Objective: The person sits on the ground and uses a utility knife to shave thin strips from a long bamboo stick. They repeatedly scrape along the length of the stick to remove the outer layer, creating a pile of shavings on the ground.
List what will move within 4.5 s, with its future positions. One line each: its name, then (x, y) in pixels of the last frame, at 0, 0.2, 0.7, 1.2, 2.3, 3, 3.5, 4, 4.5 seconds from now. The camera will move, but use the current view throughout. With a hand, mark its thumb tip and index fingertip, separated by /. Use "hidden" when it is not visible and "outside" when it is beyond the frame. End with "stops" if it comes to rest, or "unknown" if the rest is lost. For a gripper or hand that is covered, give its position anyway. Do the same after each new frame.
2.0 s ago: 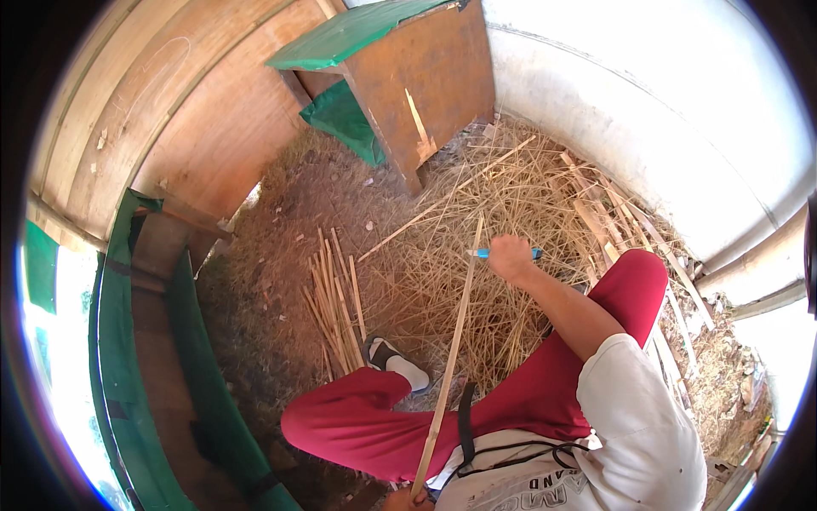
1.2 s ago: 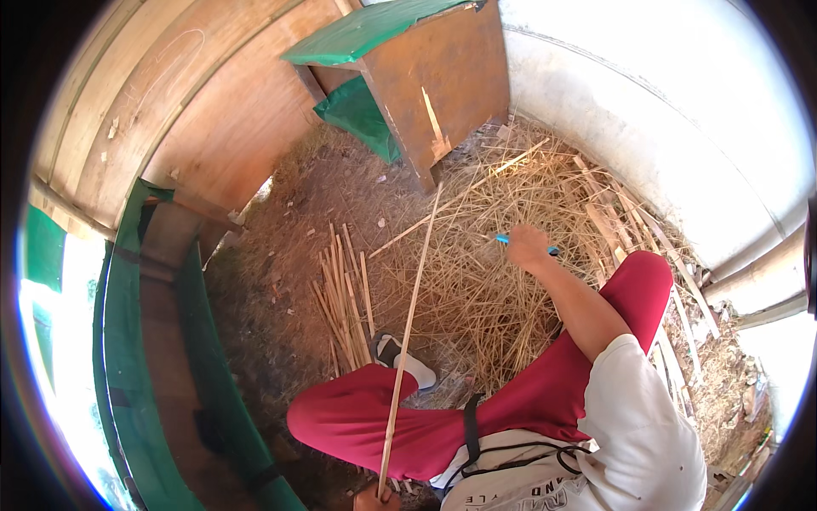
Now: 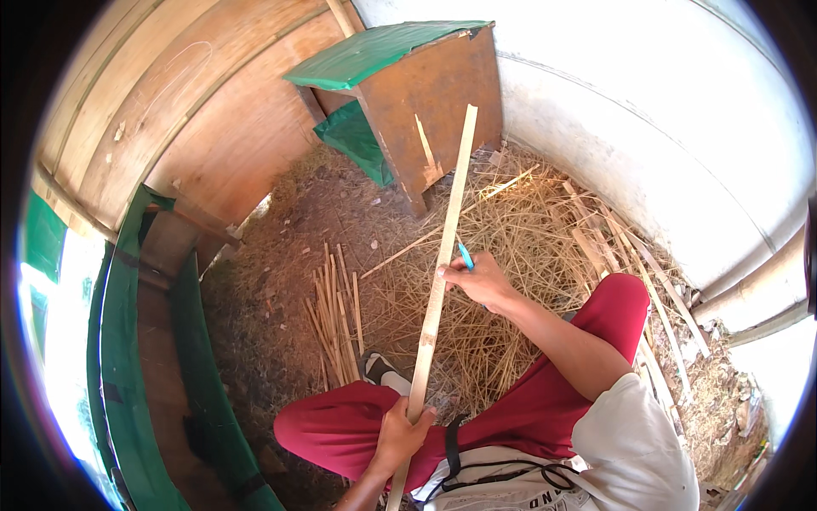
long flat bamboo stick: (431, 322) (429, 324) (426, 278) (454, 201) (465, 188) (443, 196) (445, 197) (440, 203) (485, 180)
blue utility knife: (470, 264) (469, 265) (510, 229) (549, 210) (552, 203) (531, 203) (526, 203) (519, 208) (523, 188)
left hand: (434, 411)/(423, 414) (430, 410)/(418, 413) (361, 359)/(340, 340) (292, 412)/(274, 405) (262, 399)/(251, 393) (311, 410)/(292, 392) (329, 415)/(304, 394) (272, 400)/(269, 399) (218, 347)/(178, 330)
right hand: (441, 271)/(446, 279) (441, 272)/(445, 279) (484, 211)/(483, 220) (533, 173)/(529, 183) (544, 160)/(538, 167) (519, 165)/(515, 174) (514, 166)/(509, 177) (503, 170)/(497, 180) (490, 169)/(483, 173)

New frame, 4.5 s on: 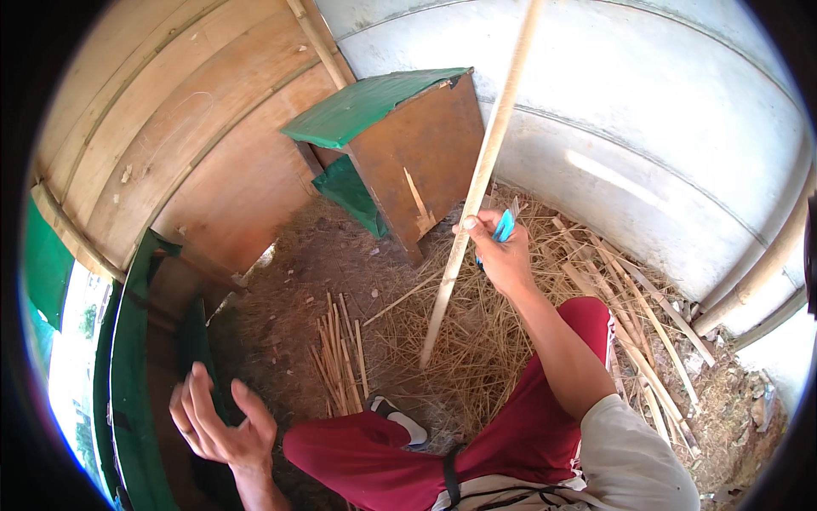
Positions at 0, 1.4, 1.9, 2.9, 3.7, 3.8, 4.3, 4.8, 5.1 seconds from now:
long flat bamboo stick: (465, 230) (330, 282) (419, 312) (404, 326) (413, 347) (413, 352) (421, 370) (419, 360) (427, 356)
blue utility knife: (500, 234) (454, 279) (455, 290) (448, 304) (454, 329) (455, 330) (460, 339) stops
left hand: (230, 380)/(196, 363) (257, 406)/(239, 419) (396, 426)/(383, 441) (427, 418)/(413, 433) (420, 433)/(414, 436) (423, 436)/(418, 439) (437, 445)/(416, 446) (434, 448)/(412, 448) (431, 457)/(408, 455)
right hand: (468, 220)/(463, 224) (432, 258)/(421, 273) (423, 288)/(422, 294) (433, 310)/(443, 313) (446, 336)/(450, 337) (446, 337)/(450, 337) (453, 350)/(455, 347) (456, 347)/(457, 345) (463, 346)/(464, 347)

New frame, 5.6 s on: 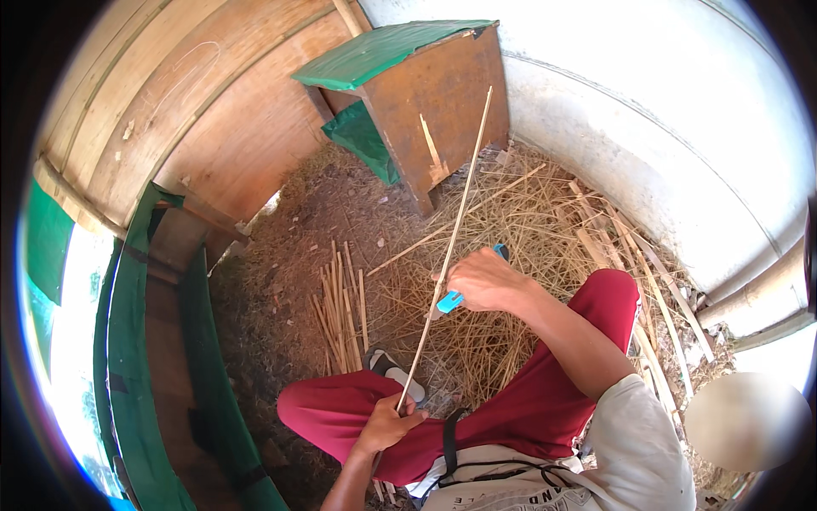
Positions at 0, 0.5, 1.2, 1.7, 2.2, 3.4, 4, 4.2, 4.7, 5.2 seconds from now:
long flat bamboo stick: (433, 304) (435, 291) (412, 274) (422, 276) (396, 277) (267, 299) (340, 203) (364, 184) (393, 173) (437, 185)
blue utility knife: (468, 282) (464, 285) (469, 261) (471, 253) (484, 230) (515, 433) stops
machete: hidden hidden hidden hidden hidden (604, 402) (614, 412) (623, 409) (701, 247) (476, 218)
left hand: (425, 413)/(407, 417) (410, 409)/(391, 411) (382, 403)/(372, 408) (371, 397)/(359, 400) (396, 404)/(378, 414) (244, 324)/(230, 300) (324, 212)/(316, 194) (344, 167)/(330, 155) (374, 143)/(368, 130) (416, 134)/(418, 137)
right hand: (475, 289)/(475, 295) (469, 282)/(471, 291) (432, 250)/(435, 264) (437, 252)/(436, 259) (454, 251)/(472, 248) (586, 434)/(595, 435) (613, 443)/(617, 443) (622, 438)/(620, 448) (693, 322)/(687, 330) (500, 243)/(510, 248)

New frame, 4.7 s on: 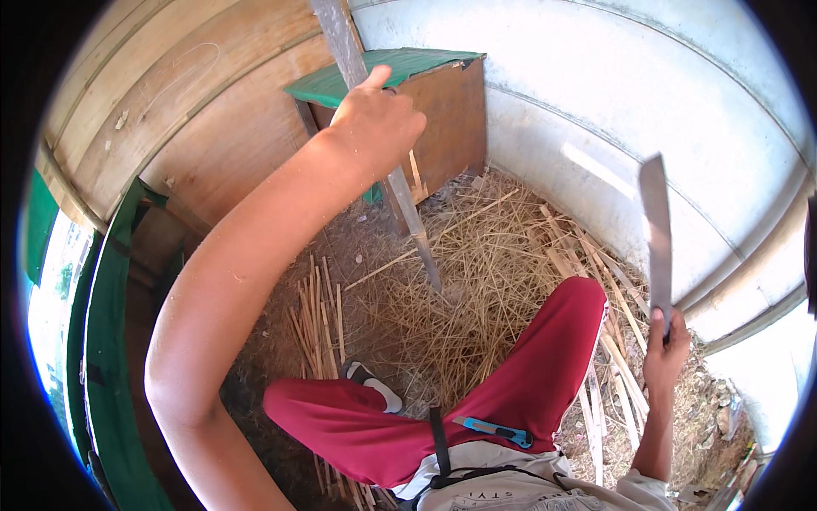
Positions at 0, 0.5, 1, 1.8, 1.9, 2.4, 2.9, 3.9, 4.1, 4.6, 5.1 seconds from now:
long flat bamboo stick: (397, 181) (433, 195) (427, 195) (426, 198) (422, 196) (416, 201) (408, 207) (321, 200) (327, 199) (327, 211) (347, 187)
machete: (660, 249) (463, 226) (454, 238) (463, 274) (456, 252) (463, 292) (468, 305) (457, 291) (461, 284) (469, 266) (464, 247)
left hand: (383, 154)/(380, 142) (417, 150)/(420, 153) (414, 155)/(415, 154) (410, 152)/(412, 154) (405, 150)/(406, 151) (399, 161)/(398, 157) (384, 166)/(381, 160) (270, 181)/(268, 156) (277, 183)/(268, 158) (281, 199)/(272, 172) (310, 159)/(306, 142)
right hand: (657, 313)/(653, 322) (483, 248)/(492, 253) (468, 258)/(475, 257) (472, 282)/(479, 284) (469, 273)/(476, 277) (473, 314)/(479, 309) (478, 322)/(484, 320) (469, 305)/(480, 314) (472, 299)/(482, 309) (481, 286)/(487, 295) (480, 275)/(487, 286)

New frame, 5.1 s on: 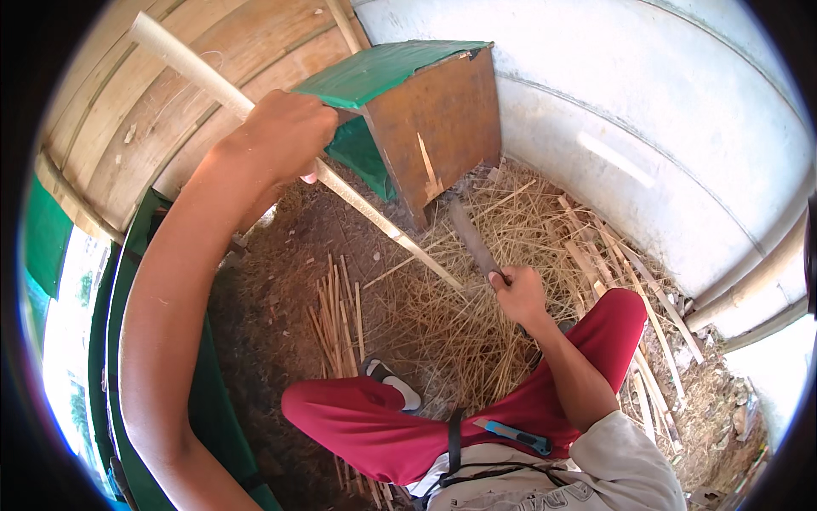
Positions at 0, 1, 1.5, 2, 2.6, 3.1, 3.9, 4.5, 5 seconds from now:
long flat bamboo stick: (350, 195) (312, 246) (374, 271) (392, 284) (391, 289) (422, 285) (434, 286) (425, 317) (424, 315)
blue utility knife: (514, 434) (514, 434) (514, 434) (514, 434) (509, 414) (477, 256) (461, 232) (461, 298) (462, 301)
machete: (477, 247) (692, 283) (596, 427) hidden hidden hidden hidden hidden hidden
left hand: (310, 169)/(304, 153) (216, 293)/(201, 293) (318, 383)/(313, 389) (348, 401)/(343, 404) (356, 410)/(352, 411) (395, 407)/(397, 415) (425, 304)/(443, 317) (420, 327)/(431, 340) (421, 324)/(430, 339)
right hand: (495, 275)/(502, 286) (679, 321)/(674, 343) (587, 447)/(596, 451) (610, 411)/(618, 407) (508, 430)/(513, 414) (454, 250)/(459, 265) (447, 236)/(455, 250) (457, 303)/(464, 299) (458, 304)/(464, 303)

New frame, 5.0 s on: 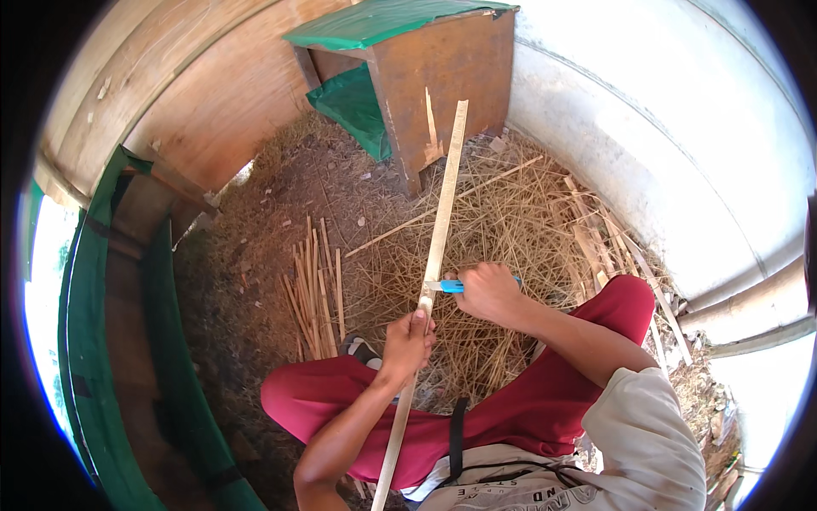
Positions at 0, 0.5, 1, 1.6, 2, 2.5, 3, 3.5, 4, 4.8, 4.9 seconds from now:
long flat bamboo stick: (426, 300) (427, 302) (433, 325) (434, 366) (435, 377) (360, 373) (362, 375) (375, 369) (373, 368) (405, 337) (410, 331)
blue utility knife: (470, 285) (472, 274) (488, 250) (505, 235) (524, 240) (522, 242) (531, 244) (567, 208) (500, 330) (482, 249) (461, 279)
thin bamboo shaving: hidden hidden hidden hidden (534, 321) (544, 332) (552, 319) (578, 293) (554, 377) hidden hidden
left hand: (422, 311)/(432, 329) (425, 313)/(433, 331) (428, 334)/(434, 353) (418, 402)/(424, 420) (401, 445)/(407, 461) (355, 431)/(368, 446) (355, 430)/(368, 445) (366, 421)/(377, 437) (364, 419)/(376, 434) (407, 386)/(408, 381) (419, 375)/(417, 367)
right hand: (465, 288)/(470, 286) (467, 278)/(472, 280) (482, 253)/(485, 254) (502, 235)/(504, 238) (522, 236)/(522, 238) (516, 250)/(527, 260) (506, 218)/(506, 258) (557, 156)/(552, 192) (514, 358)/(529, 336) (476, 257)/(487, 267) (461, 286)/(472, 292)

